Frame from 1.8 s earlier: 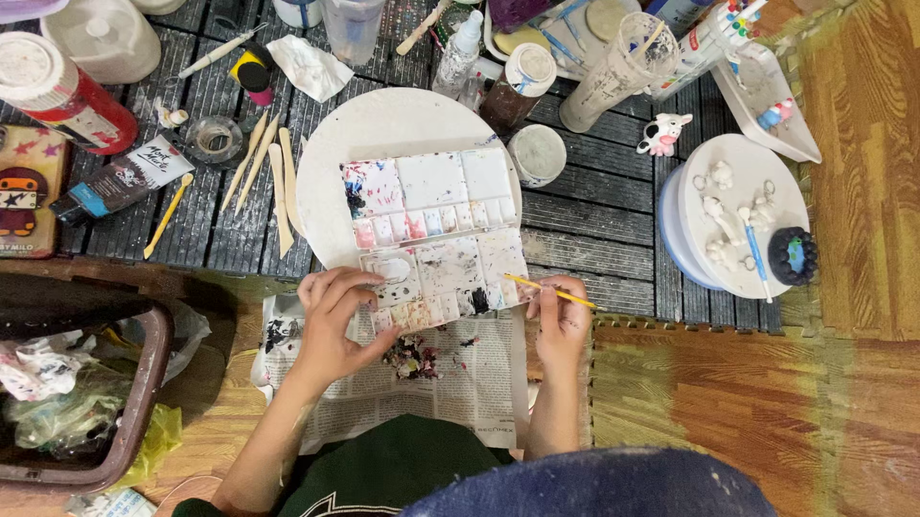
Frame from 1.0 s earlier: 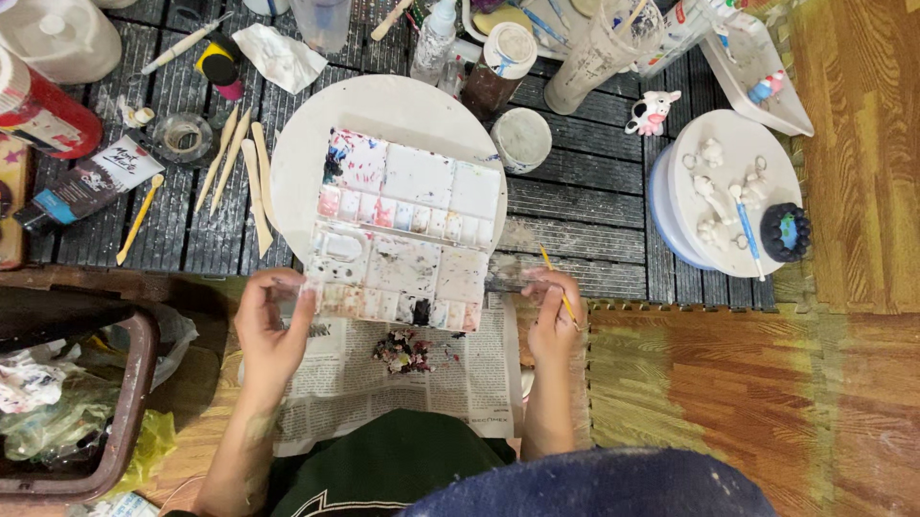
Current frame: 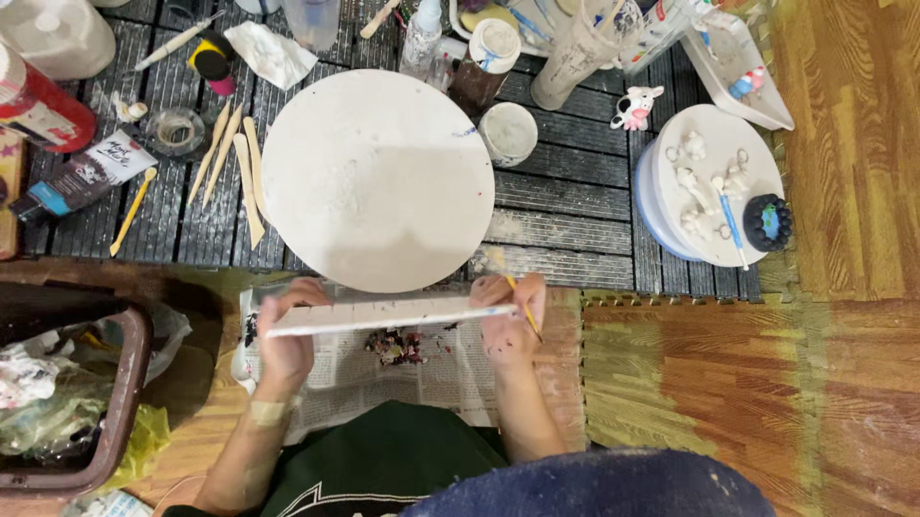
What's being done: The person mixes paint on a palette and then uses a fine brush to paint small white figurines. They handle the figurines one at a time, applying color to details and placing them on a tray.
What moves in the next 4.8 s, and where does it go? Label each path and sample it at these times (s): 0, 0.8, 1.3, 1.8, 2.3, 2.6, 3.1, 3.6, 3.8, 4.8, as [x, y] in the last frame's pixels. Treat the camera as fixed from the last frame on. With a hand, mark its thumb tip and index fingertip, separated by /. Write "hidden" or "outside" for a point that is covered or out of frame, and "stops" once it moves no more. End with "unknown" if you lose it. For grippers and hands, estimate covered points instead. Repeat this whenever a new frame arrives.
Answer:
white folding paint palette: [391, 314] [577, 271] [544, 280] [433, 227] [194, 221] [199, 231] [335, 205] [360, 183] stops
thin yellow paintbrush: [523, 306] [696, 305] [664, 264] [570, 193] [486, 130] [453, 142] [426, 137] [265, 215] [264, 229] [177, 222]
paint-stained white tray: [737, 70] [737, 70] [737, 70] [737, 70] [737, 70] [737, 70] [737, 70] [737, 70] [737, 70] [759, 48]
left hand: [271, 291]/[322, 307] [325, 299]/[331, 283] [359, 304]/[363, 286] [328, 280]/[342, 234] [66, 294]/[146, 286] [78, 313]/[152, 303] [241, 260]/[257, 257] [269, 259]/[255, 252] [268, 262]/[253, 255] [292, 120]/[275, 107]
right hand: [517, 292]/[513, 305] [709, 301]/[694, 290] [667, 250]/[666, 242] [571, 168]/[556, 168] [475, 137]/[462, 128] [446, 144]/[433, 142] [415, 143]/[413, 116] [255, 243]/[276, 230] [241, 245]/[264, 240] [771, 110]/[772, 132]

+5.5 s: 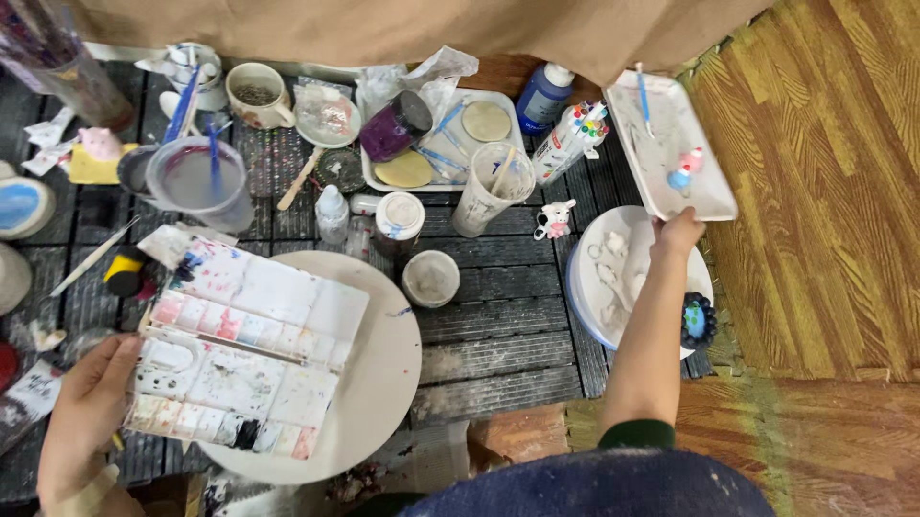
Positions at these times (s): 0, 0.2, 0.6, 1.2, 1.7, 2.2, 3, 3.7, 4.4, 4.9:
white folding paint palette: [244, 345] [219, 342] [251, 338] [209, 384] outside [147, 373] [555, 386] [461, 382] stops
paint-stained white tray: [668, 146] [676, 164] [683, 218] [458, 301] [290, 355] [328, 369] [278, 358] stops
blue sculpting tool with white tips: [643, 101] [645, 119] [662, 164] [399, 272] [198, 376] [197, 384] [196, 400] [251, 424] [295, 459] [304, 468]
left hand: [131, 347]/[150, 346] [91, 368]/[115, 361] [141, 378]/[168, 365] [83, 462]/[112, 439] outside [11, 475]/[49, 436] [238, 434]/[240, 418] [222, 435]/[227, 425] [279, 473]/[267, 452] [283, 493]/[278, 473]
right hand: [698, 194]/[691, 196] [707, 217]/[707, 216] [699, 300]/[704, 291] [560, 375]/[559, 350] [431, 360]/[424, 349] [461, 367]/[451, 351] [620, 422]/[599, 400] [469, 409]/[472, 397] [346, 444]/[345, 431] [354, 437]/[351, 428]

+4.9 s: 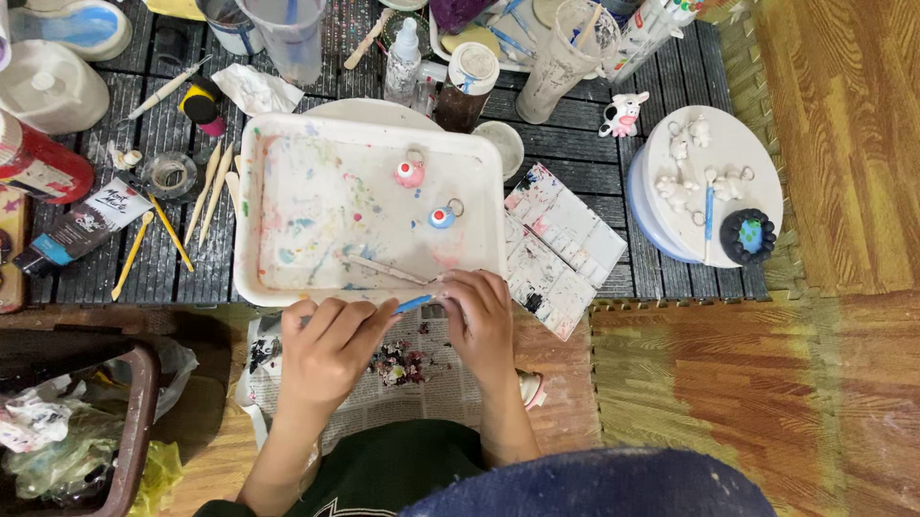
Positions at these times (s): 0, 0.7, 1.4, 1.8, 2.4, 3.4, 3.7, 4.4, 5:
blue sculpting tool with white tips: [408, 306] [408, 302] [397, 307] [394, 304] [411, 320] [402, 342] [410, 340] [417, 338] [393, 358]
left hand: [391, 323]/[390, 302] [399, 317]/[392, 301] [391, 318]/[381, 300] [382, 317]/[373, 298] [407, 334]/[396, 316] [401, 350]/[391, 339] [408, 353]/[401, 342] [410, 354]/[402, 353] [399, 363]/[399, 352]
right hand: [442, 297]/[443, 286] [447, 296]/[442, 276] [455, 304]/[456, 296] [445, 310]/[451, 296] [472, 297]/[468, 292] [444, 317]/[458, 318] [446, 315]/[458, 321] [452, 308]/[470, 321] [437, 324]/[440, 317]

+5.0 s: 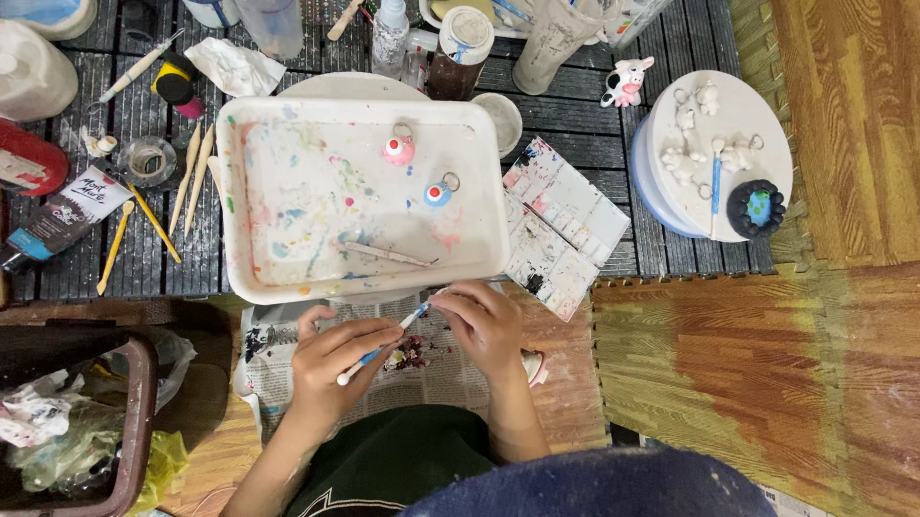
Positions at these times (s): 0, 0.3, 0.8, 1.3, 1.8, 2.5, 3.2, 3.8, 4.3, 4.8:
blue sculpting tool with white tips: [388, 342] [384, 339] [368, 333] [377, 346] [420, 334] [392, 333] [414, 342] [409, 326] [381, 309] [391, 321]
left hand: [395, 346]/[395, 335] [394, 342]/[394, 331] [378, 335]/[376, 333] [390, 352]/[388, 347] [407, 370]/[412, 366] [387, 357]/[379, 364] [405, 380]/[403, 379] [393, 360]/[387, 374] [349, 334]/[345, 334] [384, 333]/[380, 314]
right hand: [434, 305]/[436, 298] [435, 302]/[437, 295] [433, 308]/[432, 306] [427, 307]/[431, 297] [460, 297]/[460, 292] [448, 303]/[445, 295] [451, 298]/[455, 294] [462, 293]/[464, 292] [467, 290]/[457, 286] [440, 311]/[442, 297]

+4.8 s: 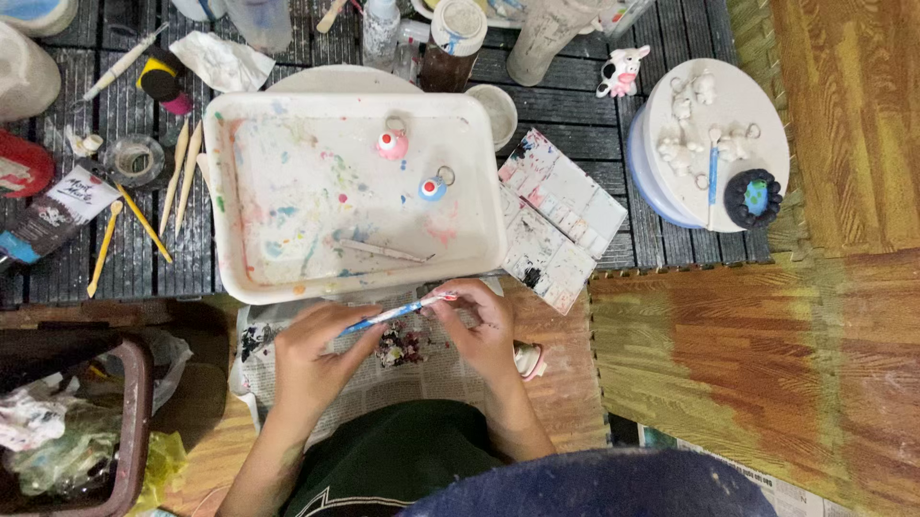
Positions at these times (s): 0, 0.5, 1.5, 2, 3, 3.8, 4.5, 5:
blue sculpting tool with white tips: [385, 314] [355, 306] [353, 306] [360, 307] [404, 329] [382, 332] [398, 324] [370, 336]
left hand: [379, 328]/[374, 308] [391, 331]/[408, 313] [402, 342]/[420, 323] [406, 351]/[421, 332] [418, 329]/[423, 317] [402, 326]/[393, 322] [407, 328]/[411, 317] [398, 330]/[392, 323]
right hand: [435, 305]/[437, 291] [430, 337]/[427, 316] [425, 343]/[439, 332] [425, 349]/[441, 341] [443, 308]/[452, 299] [446, 307]/[434, 304] [435, 301]/[438, 295] [460, 278]/[456, 276]

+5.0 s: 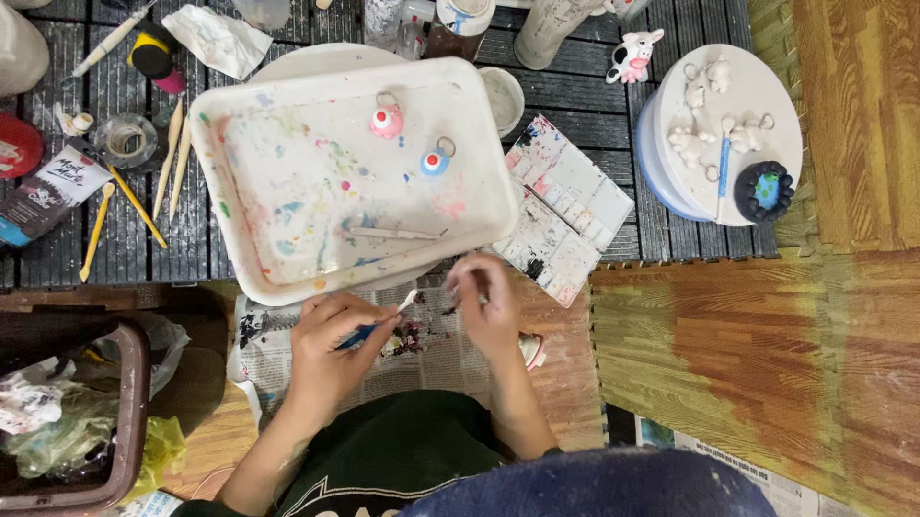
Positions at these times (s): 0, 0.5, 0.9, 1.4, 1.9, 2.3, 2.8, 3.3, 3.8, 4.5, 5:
blue sculpting tool with white tips: [367, 329] [377, 329] [388, 326] [390, 317] [391, 322] [402, 319] [396, 319] [387, 322] [385, 325] [388, 324] [378, 331]
left hand: [396, 322]/[389, 316] [402, 320]/[393, 318] [407, 321]/[401, 312] [406, 308]/[400, 300] [412, 312]/[406, 305] [406, 317]/[410, 314] [409, 318]/[405, 310] [407, 310]/[397, 305] [407, 315]/[400, 311] [404, 317]/[401, 308] [400, 324]/[395, 314]
right hand: [459, 268]/[455, 265] [426, 298]/[426, 289] [432, 289]/[435, 285] [438, 299]/[436, 279] [438, 293]/[434, 288] [439, 297]/[436, 293] [428, 304]/[436, 287] [425, 299]/[432, 277] [431, 297]/[432, 288] [429, 290]/[436, 286] [450, 292]/[440, 288]

